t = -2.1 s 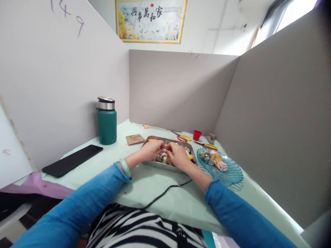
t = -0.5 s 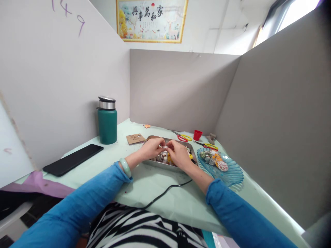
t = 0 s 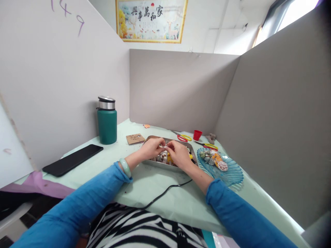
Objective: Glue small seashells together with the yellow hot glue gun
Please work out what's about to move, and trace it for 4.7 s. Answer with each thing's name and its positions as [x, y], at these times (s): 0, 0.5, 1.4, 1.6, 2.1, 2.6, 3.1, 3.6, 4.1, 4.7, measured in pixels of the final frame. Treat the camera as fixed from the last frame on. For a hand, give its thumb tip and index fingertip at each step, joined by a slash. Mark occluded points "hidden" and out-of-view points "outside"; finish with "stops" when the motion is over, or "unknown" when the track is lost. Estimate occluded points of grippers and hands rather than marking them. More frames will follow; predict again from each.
right hand: [167, 148]/[167, 148] [168, 147]/[168, 147] [167, 147]/[166, 148] [168, 147]/[167, 148] [166, 148]/[164, 147] [168, 147]/[168, 146] [168, 148]/[168, 148] [168, 148]/[167, 148] [168, 148]/[167, 148] [172, 143]/[171, 144]

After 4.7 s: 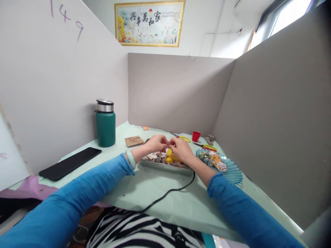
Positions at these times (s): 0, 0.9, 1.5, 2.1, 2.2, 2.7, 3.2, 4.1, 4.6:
yellow hot glue gun: [172, 158] [172, 158] [172, 158] [172, 158] [172, 158] [173, 157] [176, 145] [172, 152] [172, 152]
left hand: [168, 147]/[167, 146] [166, 146]/[167, 146] [166, 145]/[166, 144] [165, 145]/[167, 144] [166, 145]/[166, 144] [163, 142]/[163, 141] [163, 141]/[163, 140] [167, 145]/[169, 143] [172, 145]/[170, 144]
right hand: [170, 144]/[169, 146] [169, 145]/[169, 146] [170, 143]/[169, 144] [169, 144]/[169, 145] [169, 144]/[169, 145] [175, 163]/[179, 158] [179, 148]/[181, 147] [172, 146]/[171, 145] [173, 146]/[173, 145]

